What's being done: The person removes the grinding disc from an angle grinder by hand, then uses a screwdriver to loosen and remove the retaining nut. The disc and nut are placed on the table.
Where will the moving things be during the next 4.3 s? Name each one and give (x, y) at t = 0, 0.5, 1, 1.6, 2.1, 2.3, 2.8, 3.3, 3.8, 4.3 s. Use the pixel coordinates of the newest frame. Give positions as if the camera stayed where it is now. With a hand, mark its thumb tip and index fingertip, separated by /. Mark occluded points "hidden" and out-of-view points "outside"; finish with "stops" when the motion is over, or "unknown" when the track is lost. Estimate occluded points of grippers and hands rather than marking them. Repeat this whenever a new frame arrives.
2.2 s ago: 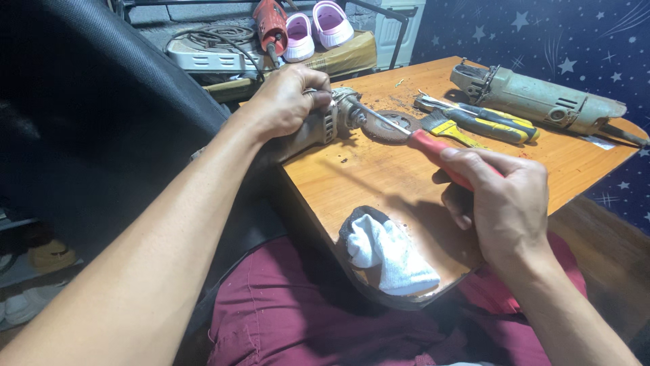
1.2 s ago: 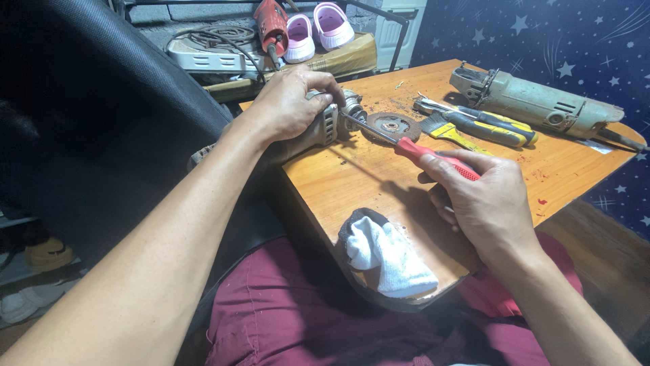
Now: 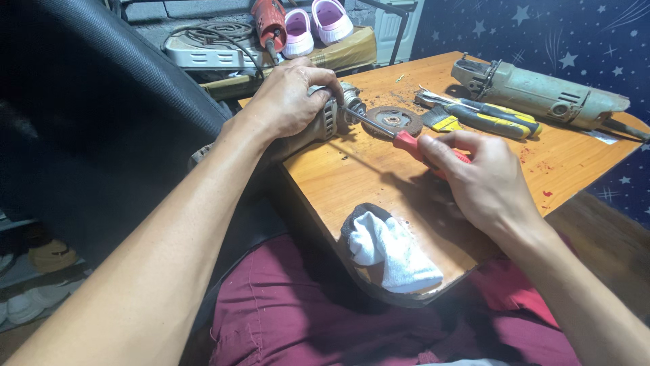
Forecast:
right hand: (425, 143)/(423, 149) (420, 154)/(419, 158) (428, 144)/(425, 158) (438, 129)/(432, 166) (436, 129)/(431, 167) (424, 153)/(421, 147) (421, 151)/(418, 143) (415, 153)/(416, 144) (416, 161)/(420, 150) (416, 159)/(415, 149)

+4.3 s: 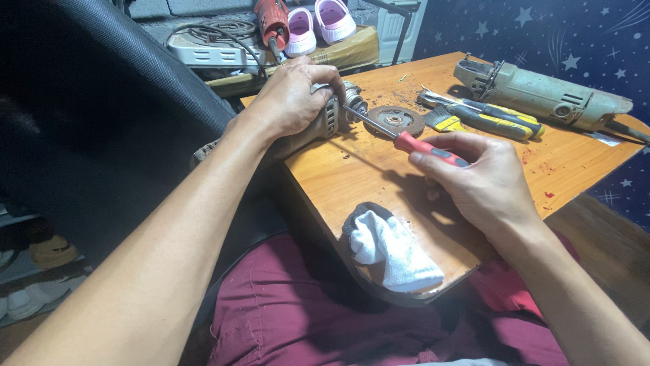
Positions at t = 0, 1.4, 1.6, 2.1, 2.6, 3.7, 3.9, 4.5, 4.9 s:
right hand: (418, 158)/(417, 148) (423, 141)/(413, 154) (408, 162)/(412, 146) (418, 148)/(417, 140) (418, 148)/(419, 140) (424, 149)/(427, 142) (436, 137)/(438, 174) (421, 149)/(419, 160) (419, 154)/(418, 148)

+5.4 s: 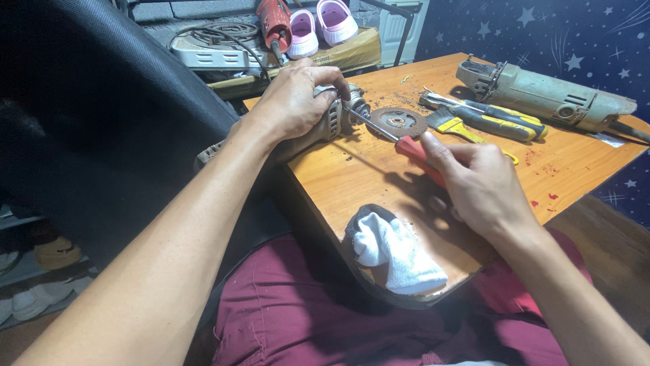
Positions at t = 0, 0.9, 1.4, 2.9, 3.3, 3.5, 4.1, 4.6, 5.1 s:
red-handled screwdriver: (409, 148) (415, 149) (421, 147) (484, 150) (498, 132) (480, 137) (467, 144) (466, 141) (472, 133)
gray angle grinder with yellow label: (307, 137) (308, 138) (307, 139) (287, 128) stops
small dark screw: hidden hidden (348, 102) (388, 137) hidden hidden hidden (450, 166) (450, 166)
white and gray sock: (398, 251) (398, 251) (398, 251) (398, 251) (398, 251) (398, 251) (423, 255) stops
left hand: (334, 95)/(343, 95) (334, 94)/(344, 93) (342, 101)/(346, 92) (374, 133)/(376, 127) (371, 144)/(373, 139) (401, 152)/(404, 148) (457, 172)/(447, 156) (420, 145)/(421, 135) (288, 48)/(306, 35)
right hand: (427, 147)/(421, 168) (420, 168)/(426, 156) (427, 166)/(435, 155) (527, 146)/(520, 145) (519, 141)/(524, 141) (488, 152)/(506, 151) (471, 158)/(488, 148) (476, 154)/(493, 148) (476, 135)/(494, 143)

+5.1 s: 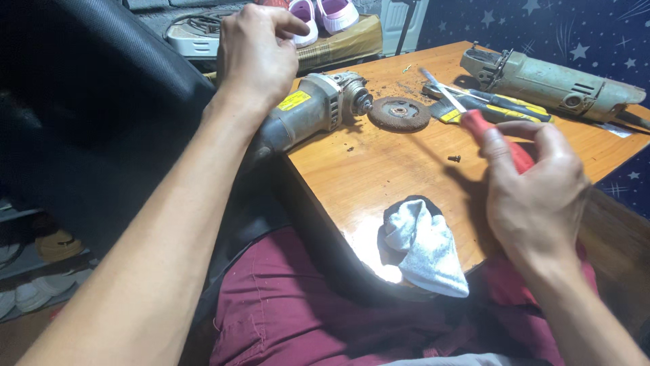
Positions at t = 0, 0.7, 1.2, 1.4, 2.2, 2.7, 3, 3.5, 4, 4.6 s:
red-handled screwdriver: (476, 124) (411, 138) (450, 132) (445, 129) (445, 132) (445, 131) (446, 131) (442, 131) (435, 129) (433, 132)
gray angle grinder with yellow label: (289, 120) (296, 138) (299, 132) (298, 132) (298, 134) (300, 133) (298, 131) stops
left hand: (287, 36)/(306, 22) (343, 104)/(320, 70) (339, 123)/(328, 75) (341, 122)/(332, 74) (346, 126)/(340, 76) (346, 128)/(349, 71) (346, 133)/(353, 72) (348, 137)/(353, 72) (339, 133)/(354, 71) (338, 137)/(352, 72)
right hand: (481, 126)/(499, 135) (419, 146)/(418, 147) (487, 128)/(466, 136) (479, 125)/(462, 135) (477, 127)/(458, 137) (480, 127)/(460, 137) (481, 127)/(461, 137) (477, 124)/(452, 145) (439, 143)/(436, 148) (435, 151)/(444, 143)

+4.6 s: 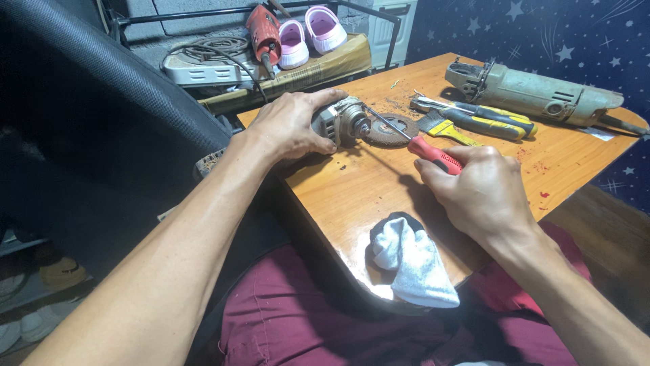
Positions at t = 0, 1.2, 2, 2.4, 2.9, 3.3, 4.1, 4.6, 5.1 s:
right hand: (422, 166)/(431, 157) (425, 153)/(411, 150) (425, 166)/(430, 142) (462, 143)/(443, 150) (439, 156)/(428, 142) (424, 165)/(431, 138) (435, 139)/(440, 128) (420, 155)/(423, 128) (428, 153)/(431, 137)

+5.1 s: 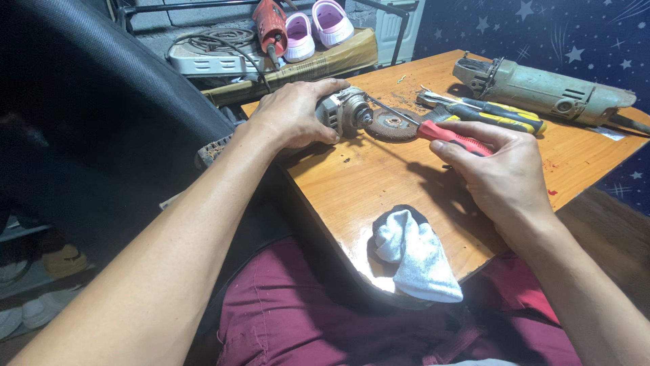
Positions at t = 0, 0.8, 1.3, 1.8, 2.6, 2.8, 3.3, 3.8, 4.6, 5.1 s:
right hand: (435, 145)/(438, 130) (456, 120)/(440, 152) (458, 125)/(448, 154) (457, 126)/(446, 158) (443, 141)/(443, 135) (455, 127)/(437, 143) (444, 137)/(438, 142) (447, 138)/(439, 138) (449, 125)/(436, 136) (444, 138)/(440, 148)

